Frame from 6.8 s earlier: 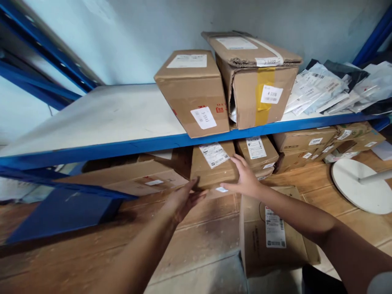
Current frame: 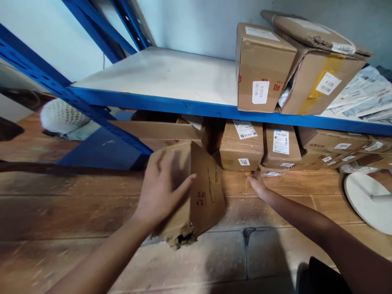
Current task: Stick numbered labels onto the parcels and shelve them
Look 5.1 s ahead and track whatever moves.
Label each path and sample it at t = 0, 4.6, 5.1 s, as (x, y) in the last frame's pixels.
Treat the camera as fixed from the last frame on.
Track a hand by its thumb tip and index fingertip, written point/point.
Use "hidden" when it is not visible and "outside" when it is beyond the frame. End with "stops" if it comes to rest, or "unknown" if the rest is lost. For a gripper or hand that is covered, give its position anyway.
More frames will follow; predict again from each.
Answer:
large cardboard box with torn corner: (189, 193) (173, 189) (173, 189)
right hand: (246, 175)/(248, 171) (280, 150)/(293, 140) (275, 158)/(285, 146)

